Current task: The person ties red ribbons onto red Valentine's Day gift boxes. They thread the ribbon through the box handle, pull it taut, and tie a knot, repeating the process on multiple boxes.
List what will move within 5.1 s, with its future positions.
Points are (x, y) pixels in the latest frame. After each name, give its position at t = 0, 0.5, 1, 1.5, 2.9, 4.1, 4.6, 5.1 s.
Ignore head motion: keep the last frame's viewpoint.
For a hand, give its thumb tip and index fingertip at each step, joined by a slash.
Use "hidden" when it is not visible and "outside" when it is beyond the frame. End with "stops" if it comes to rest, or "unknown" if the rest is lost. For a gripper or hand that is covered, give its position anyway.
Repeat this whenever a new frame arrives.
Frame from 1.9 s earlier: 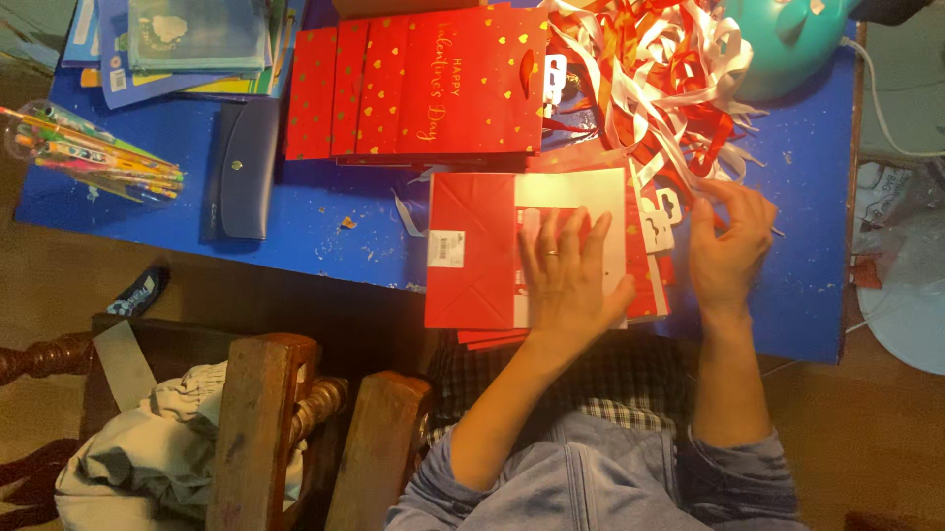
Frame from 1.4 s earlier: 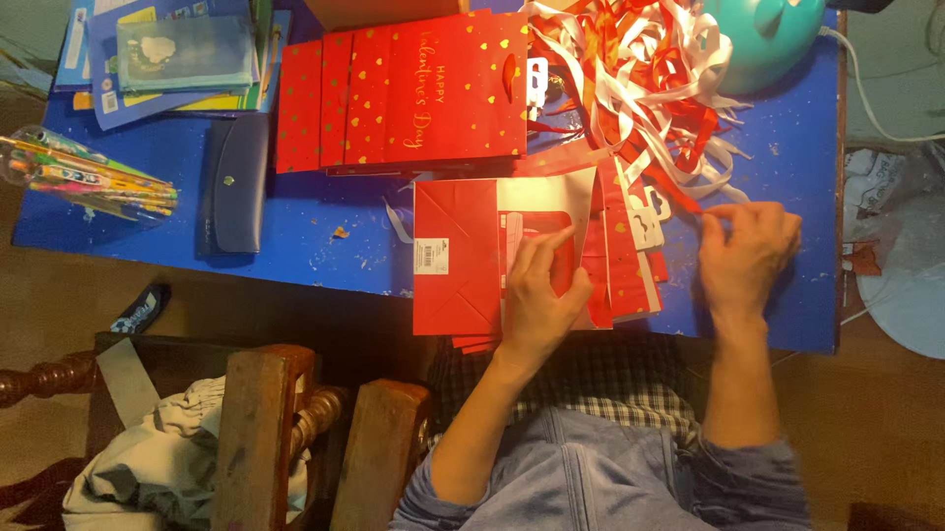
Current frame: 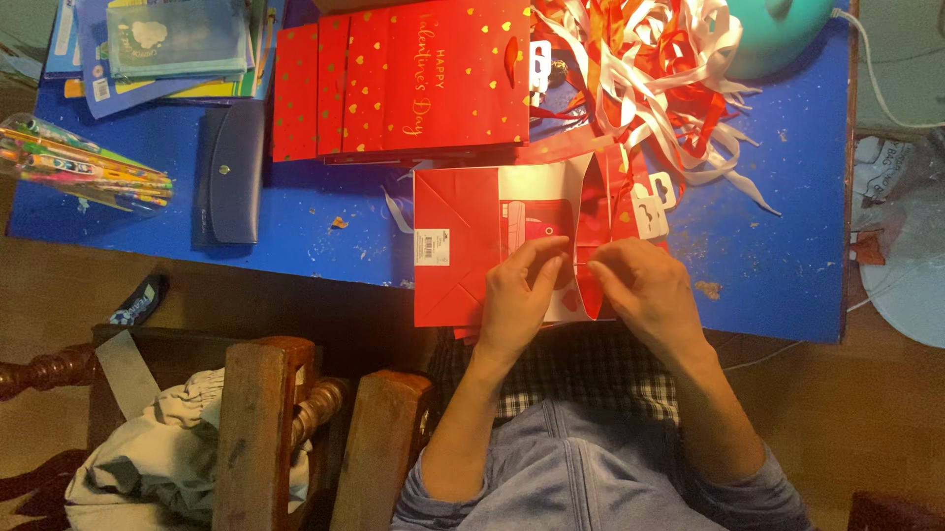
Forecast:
red ribbon: (623, 192) (617, 208) (567, 255) (568, 259) (552, 260) (531, 284) (553, 279) (478, 302)
left hand: (558, 258)/(563, 238) (572, 268)/(574, 253) (525, 239)/(525, 234) (555, 256)/(555, 252) (566, 263)/(551, 223) (530, 219)/(531, 220) (558, 220)/(542, 227) (569, 224)/(554, 227)

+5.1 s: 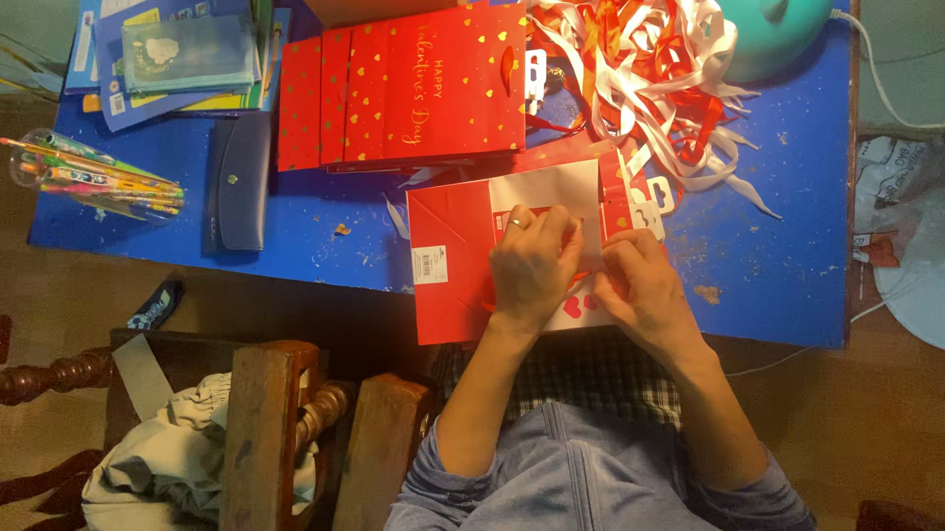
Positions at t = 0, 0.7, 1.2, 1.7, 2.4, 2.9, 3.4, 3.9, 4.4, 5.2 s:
red ribbon: (487, 305) (485, 300) (489, 299) (593, 234) (582, 242) (582, 244) (585, 242) (592, 238) (591, 242) hidden
left hand: (577, 228)/(563, 231) (610, 249)/(575, 240) (605, 246)/(582, 241) (578, 239)/(572, 237) (577, 246)/(570, 242) (577, 248)/(565, 243) (576, 246)/(568, 241) (581, 248)/(573, 240) (581, 247)/(572, 240) (584, 262)/(556, 276)
right hand: (600, 281)/(605, 259) (608, 254)/(603, 235) (596, 251)/(599, 231) (607, 244)/(613, 218) (592, 253)/(593, 238) (589, 255)/(590, 236) (593, 251)/(599, 223) (619, 233)/(627, 227) (616, 242)/(616, 233) (594, 274)/(563, 245)

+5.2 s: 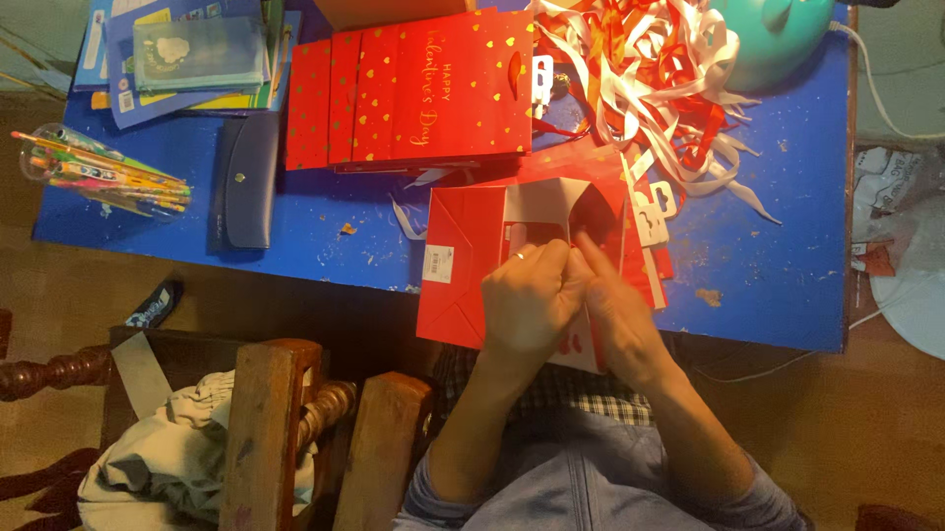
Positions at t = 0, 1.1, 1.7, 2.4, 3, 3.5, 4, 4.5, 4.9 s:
white and red "Packed with Love" gift bag: (517, 273) (534, 285) (534, 283) (464, 319) (470, 318) (507, 183) (544, 193) (500, 247) (506, 247)
left hand: (585, 267)/(557, 280) (547, 260)/(528, 288) (534, 268)/(510, 297) (556, 302)/(539, 289) (535, 283)/(515, 239) (586, 327)/(594, 324) (572, 278)/(549, 241) (581, 260)/(567, 254) (575, 250)/(564, 253)
right hand: (595, 279)/(564, 250) (614, 296)/(624, 205) (649, 281)/(648, 233) (581, 281)/(568, 246) (553, 289)/(543, 261) (602, 260)/(588, 241) (614, 269)/(590, 264) (703, 201)/(694, 202) (698, 152)/(708, 153)

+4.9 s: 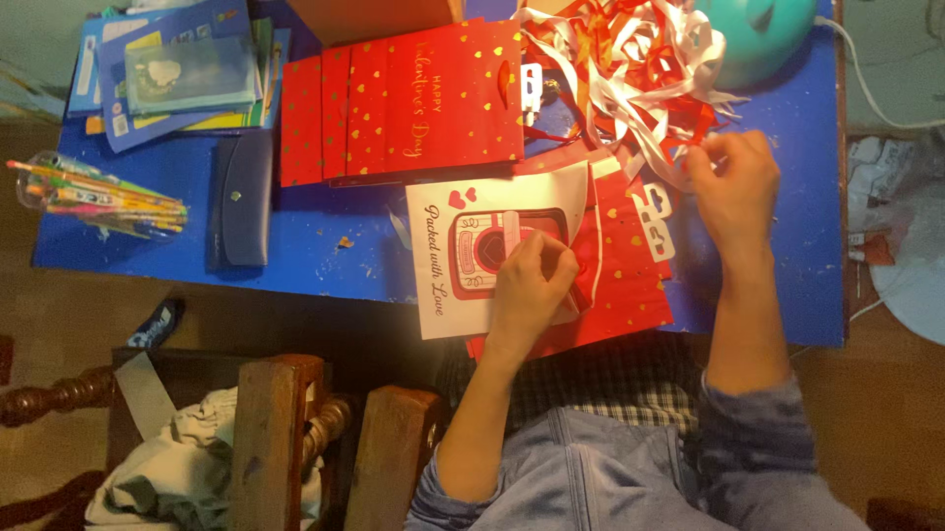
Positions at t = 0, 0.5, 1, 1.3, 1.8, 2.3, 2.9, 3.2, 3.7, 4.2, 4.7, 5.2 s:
white and red "Packed with Love" gift bag: (499, 251) (522, 248) (522, 248) (522, 248) (522, 248) (517, 249) (498, 257) (496, 250) stops
red ribbon: (697, 133) (638, 193) (584, 265) (600, 247) (650, 250) (650, 222) (693, 258) (697, 257) (699, 267) (696, 275) (675, 270) (549, 246)
left hand: (570, 251)/(559, 254) (603, 260)/(614, 245) (514, 238)/(520, 223) (492, 233)/(494, 229) (605, 270)/(589, 262) (640, 296)/(576, 230) (558, 274)/(554, 247) (556, 268)/(558, 263) (552, 268)/(547, 263) (550, 262)/(549, 260) (578, 272)/(559, 255) (576, 275)/(554, 256)
right hand: (688, 148)/(698, 149) (613, 258)/(621, 246) (630, 288)/(636, 282) (693, 251)/(695, 242) (607, 254)/(605, 243) (637, 239)/(638, 225) (599, 263)/(597, 248) (589, 276)/(588, 263) (577, 278)/(581, 270) (586, 278)/(586, 268) (591, 276)/(592, 270) (593, 280)/(594, 270)

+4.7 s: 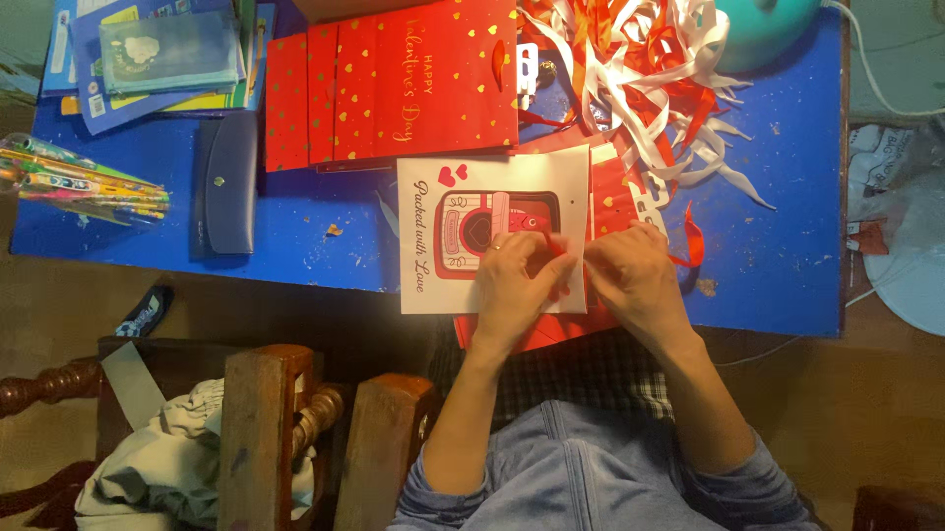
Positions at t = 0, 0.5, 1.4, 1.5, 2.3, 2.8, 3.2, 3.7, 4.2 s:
red ribbon: (672, 257) (545, 232) (517, 266) (521, 262) (477, 285) (533, 281) (527, 284) stops
left hand: (574, 258)/(555, 242) (572, 261)/(549, 242) (503, 239)/(513, 233) (510, 248)/(520, 240) (436, 244)/(439, 230) (552, 223)/(546, 227) (551, 227)/(545, 230) (562, 211)/(548, 220) (565, 221)/(556, 228)

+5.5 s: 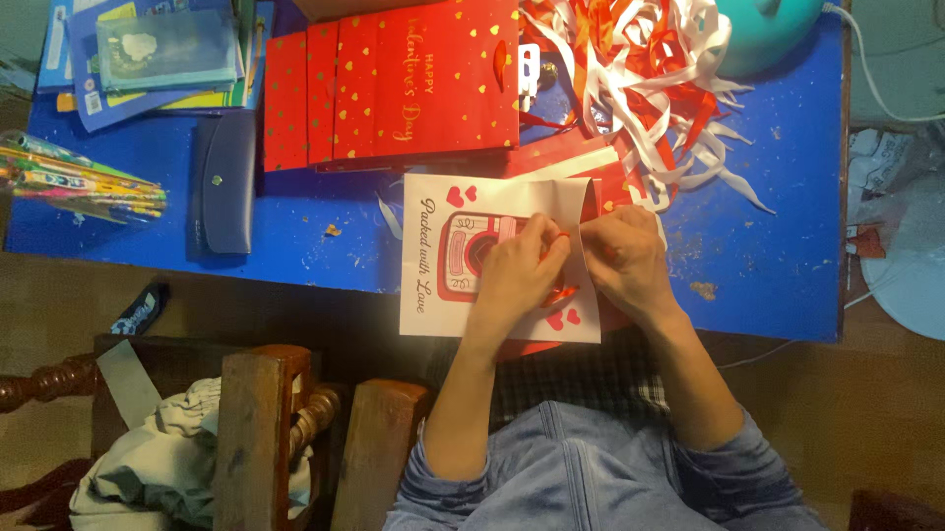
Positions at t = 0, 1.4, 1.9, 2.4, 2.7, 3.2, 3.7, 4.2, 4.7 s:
red ribbon: (561, 294) (554, 289) (557, 287) (558, 286) (558, 281) (554, 280) (561, 260) hidden hidden
left hand: (566, 237)/(553, 234) (584, 237)/(556, 237) (584, 237)/(557, 236) (584, 237)/(557, 237) (584, 236)/(559, 237) (582, 231)/(553, 235) (578, 213)/(562, 227) (560, 220)/(545, 240) (532, 215)/(524, 245)
right hand: (580, 244)/(579, 232) (582, 245)/(582, 228) (586, 244)/(585, 224) (582, 240)/(587, 220) (599, 222)/(605, 215) (602, 229)/(600, 223) (690, 230)/(650, 191) (561, 285)/(549, 292) (591, 265)/(603, 199)

